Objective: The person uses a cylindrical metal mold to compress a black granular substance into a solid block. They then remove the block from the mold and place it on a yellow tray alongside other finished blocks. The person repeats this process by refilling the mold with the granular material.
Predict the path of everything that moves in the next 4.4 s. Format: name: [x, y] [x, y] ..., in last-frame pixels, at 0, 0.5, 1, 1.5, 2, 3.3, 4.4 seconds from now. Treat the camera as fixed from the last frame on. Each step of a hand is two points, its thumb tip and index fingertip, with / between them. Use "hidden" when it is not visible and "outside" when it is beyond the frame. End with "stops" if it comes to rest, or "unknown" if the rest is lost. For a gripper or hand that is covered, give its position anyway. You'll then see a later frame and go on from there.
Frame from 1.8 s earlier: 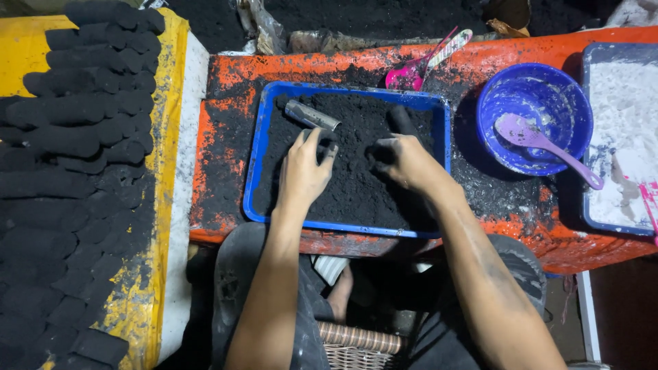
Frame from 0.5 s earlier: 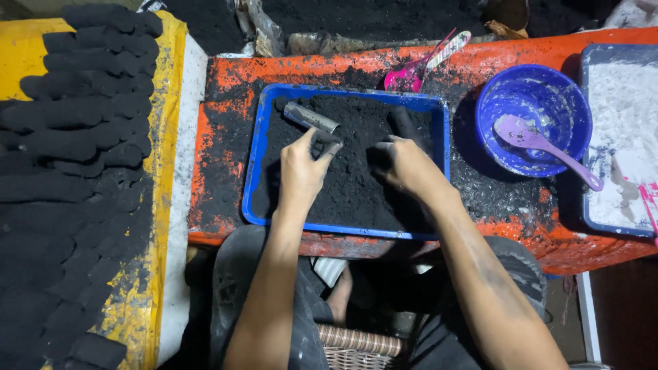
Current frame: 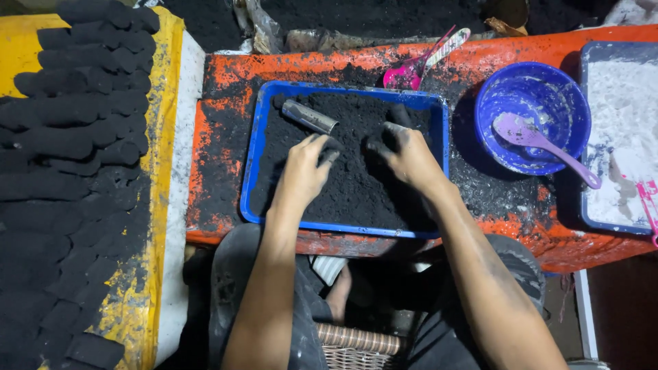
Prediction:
left hand: [335, 155]/[334, 137] [333, 178]/[332, 149] [334, 160]/[332, 153] [348, 182]/[335, 145] [336, 164]/[334, 156] [326, 183]/[329, 160] [326, 156]/[320, 136]
right hand: [371, 151]/[375, 126] [362, 173]/[355, 142] [366, 152]/[366, 132] [353, 183]/[357, 133] [367, 164]/[359, 140] [365, 156]/[367, 131] [365, 166]/[364, 140]

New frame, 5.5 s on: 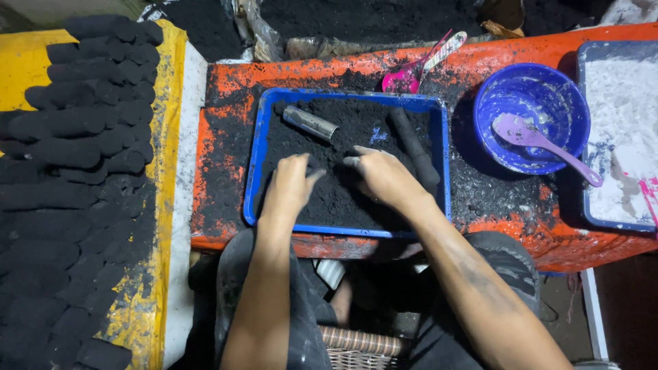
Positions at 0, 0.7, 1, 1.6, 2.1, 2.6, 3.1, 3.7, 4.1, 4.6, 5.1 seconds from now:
black granular powder: [344, 168] [348, 171] [348, 170] [350, 167] [348, 168] [354, 165] [351, 167] [351, 168] [351, 169] [361, 169] [358, 168]
left hand: [319, 171]/[309, 158] [327, 183]/[325, 164] [309, 164]/[306, 152] [306, 161]/[296, 160] [314, 178]/[303, 173] [375, 174]/[330, 149] [318, 181]/[282, 162] [317, 200]/[281, 190] [321, 200]/[300, 206] [352, 158]/[346, 175] [353, 161]/[345, 154]
right hand: [361, 187]/[349, 167] [363, 166]/[362, 143] [364, 165]/[360, 138] [314, 219]/[314, 214] [375, 172]/[371, 141] [363, 154]/[369, 127] [368, 170]/[364, 139] [367, 168]/[365, 141] [366, 169]/[365, 141] [368, 167]/[363, 138] [368, 162]/[366, 130]

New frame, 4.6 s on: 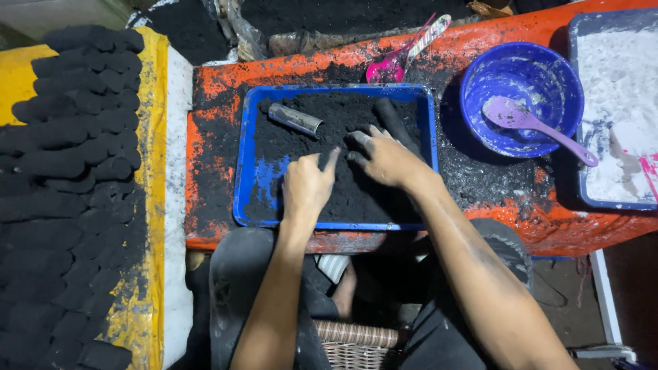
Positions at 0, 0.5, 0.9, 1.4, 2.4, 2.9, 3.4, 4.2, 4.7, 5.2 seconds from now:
black granular powder: [344, 162] [341, 161] [330, 160] [324, 160] [332, 160] [344, 156] [336, 160] [329, 159] stops
left hand: [332, 151]/[329, 169] [333, 155]/[326, 148] [317, 151]/[316, 165] [296, 147]/[295, 160] [349, 205]/[297, 146] [338, 187]/[336, 151] [302, 160]/[300, 162] [291, 145]/[293, 149] [294, 146]/[285, 136] [301, 140]/[297, 153]
right hand: [352, 160]/[347, 131] [351, 155]/[347, 123] [315, 187]/[335, 128] [339, 176]/[329, 140] [339, 120]/[342, 118] [346, 134]/[346, 107] [357, 134]/[354, 110] [345, 193]/[331, 126] [348, 139]/[350, 115] [346, 129]/[346, 123]

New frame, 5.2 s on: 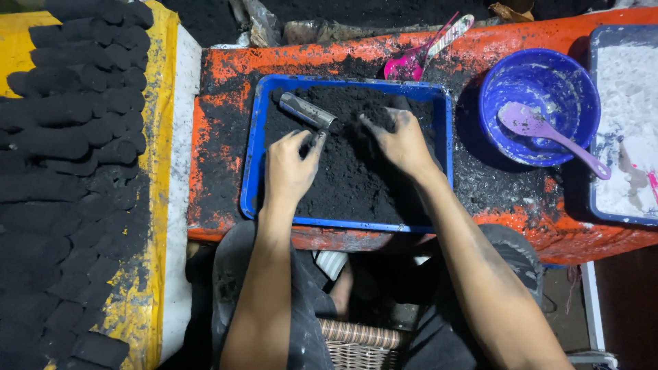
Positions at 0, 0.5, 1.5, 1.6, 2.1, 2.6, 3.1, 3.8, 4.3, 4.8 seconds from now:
black granular powder: [349, 157] [364, 158] [353, 158] [353, 158] [369, 164] [363, 168] [359, 170] [359, 160] [356, 165] [356, 157]
left hand: [321, 135]/[315, 149] [363, 179]/[359, 131] [328, 147]/[324, 149] [332, 145]/[327, 147] [378, 195]/[372, 149] [361, 194]/[359, 158] [354, 191]/[308, 165] [335, 156]/[322, 142] [322, 150]/[319, 144] [370, 163]/[331, 140]
right hand: [366, 127]/[365, 121] [371, 132]/[371, 114] [357, 131]/[362, 115] [356, 141]/[365, 106] [368, 130]/[374, 105] [419, 201]/[428, 170] [388, 212]/[403, 205] [358, 165]/[373, 139] [375, 151]/[388, 127] [347, 182]/[358, 132]

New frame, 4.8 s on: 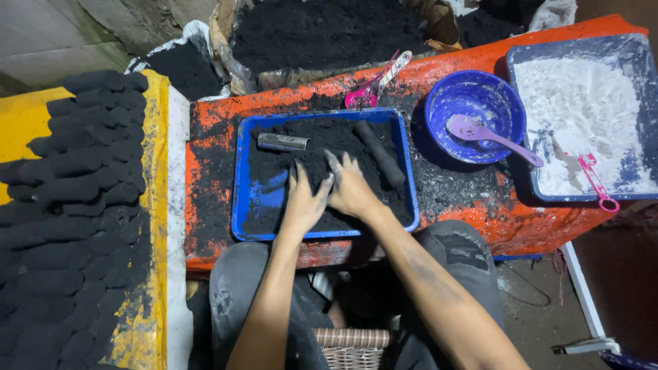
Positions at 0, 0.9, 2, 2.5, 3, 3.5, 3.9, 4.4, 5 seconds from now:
left hand: [334, 173]/[301, 161] [277, 161]/[276, 162] [329, 166]/[298, 165] [308, 162]/[288, 155] [289, 157]/[281, 154] [291, 157]/[287, 152] [291, 164]/[291, 164] [308, 175]/[277, 166] [295, 151]/[271, 172]
right hand: [320, 194]/[324, 151] [341, 134]/[344, 131] [314, 206]/[317, 149] [318, 159]/[321, 138] [336, 155]/[339, 122] [341, 156]/[336, 126] [346, 145]/[344, 132] [329, 223]/[327, 151] [309, 169]/[315, 142]

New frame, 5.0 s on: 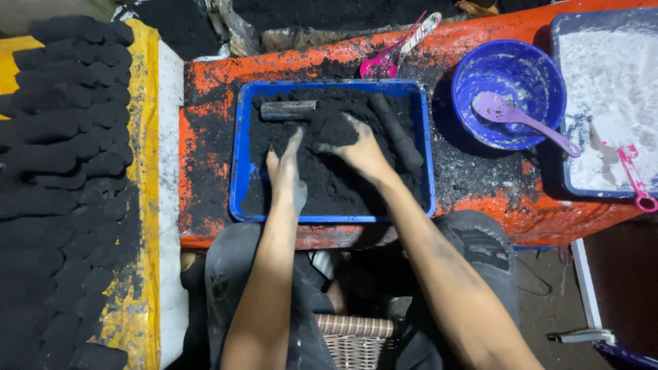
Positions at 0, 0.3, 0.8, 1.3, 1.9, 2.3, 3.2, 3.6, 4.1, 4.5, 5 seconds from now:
left hand: [304, 127]/[275, 148] [292, 128]/[268, 152] [301, 131]/[273, 149] [271, 126]/[290, 137] [273, 131]/[285, 169] [285, 123]/[300, 136] [299, 126]/[306, 132] [287, 128]/[290, 137] [297, 127]/[313, 146] [298, 139]/[295, 125] [292, 128]/[305, 142]
right hand: [319, 148]/[327, 117] [325, 124]/[339, 107] [351, 97]/[341, 106] [380, 95]/[364, 108] [376, 109]/[387, 126] [369, 98]/[351, 102] [351, 111]/[349, 115] [360, 104]/[356, 111] [356, 107]/[356, 115] [353, 111]/[356, 110] [360, 106]/[362, 112]

